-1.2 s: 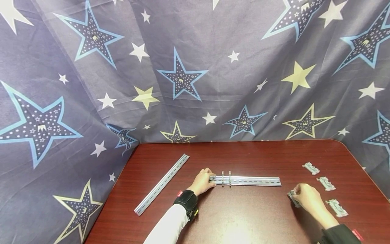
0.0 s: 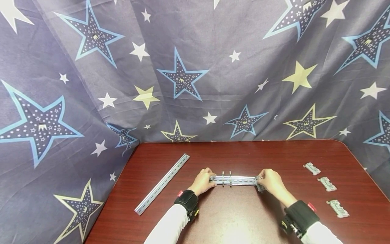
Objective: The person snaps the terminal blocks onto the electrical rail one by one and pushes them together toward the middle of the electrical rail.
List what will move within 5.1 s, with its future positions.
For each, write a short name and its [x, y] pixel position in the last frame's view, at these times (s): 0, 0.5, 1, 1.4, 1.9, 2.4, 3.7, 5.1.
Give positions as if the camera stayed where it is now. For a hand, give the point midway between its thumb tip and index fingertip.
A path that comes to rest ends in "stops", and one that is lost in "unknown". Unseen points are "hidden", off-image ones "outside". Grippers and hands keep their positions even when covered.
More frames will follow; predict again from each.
grey terminal block: [258, 184] [251, 182] [242, 180] [240, 180] stops
right hand: [252, 180] [244, 176] [236, 176] [235, 176] [234, 175] [232, 173] [230, 170] [268, 170]

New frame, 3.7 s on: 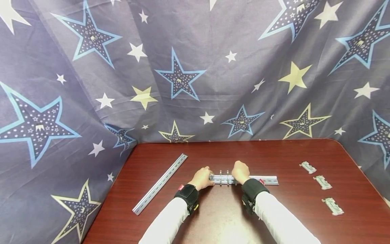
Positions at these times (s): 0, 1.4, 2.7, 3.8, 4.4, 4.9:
right hand: [228, 170] [265, 169] [299, 169] [274, 178] [264, 181] [261, 180]

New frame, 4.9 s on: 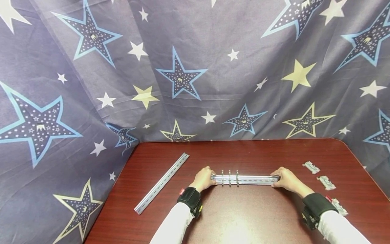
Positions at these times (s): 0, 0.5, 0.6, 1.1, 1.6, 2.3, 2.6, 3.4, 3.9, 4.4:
left hand: [209, 180] [210, 176] [211, 173] [225, 171] [230, 174] [231, 176] [231, 176] [236, 176] [237, 176] [233, 173]

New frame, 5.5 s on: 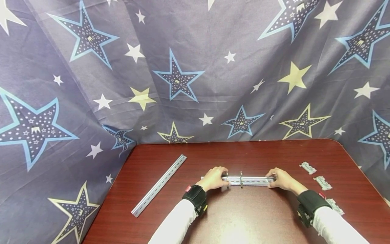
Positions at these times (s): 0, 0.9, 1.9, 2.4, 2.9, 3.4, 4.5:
grey terminal block: [227, 179] [230, 179] [236, 179] [239, 179] stops
left hand: [221, 177] [222, 178] [230, 178] [232, 178] [233, 178] [227, 174] [216, 175]

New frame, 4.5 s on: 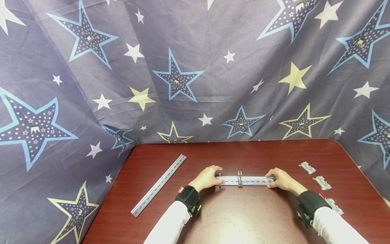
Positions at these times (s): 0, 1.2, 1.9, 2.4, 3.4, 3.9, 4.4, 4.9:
grey terminal block: [220, 179] [224, 179] [233, 179] [236, 179] stops
left hand: [215, 174] [217, 177] [226, 177] [229, 177] [231, 177] [222, 176] [208, 180] [206, 181]

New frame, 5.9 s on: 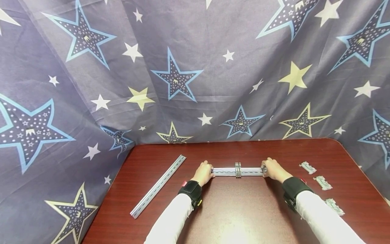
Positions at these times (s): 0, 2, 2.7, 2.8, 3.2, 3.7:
silver slotted DIN rail: [241, 172] [238, 158] stops
grey terminal block: [240, 170] [238, 156] stops
grey terminal block: [238, 170] [237, 156] stops
grey terminal block: [236, 170] [235, 156] stops
left hand: [206, 173] [207, 159] [207, 157] [207, 157] [198, 157] [176, 163]

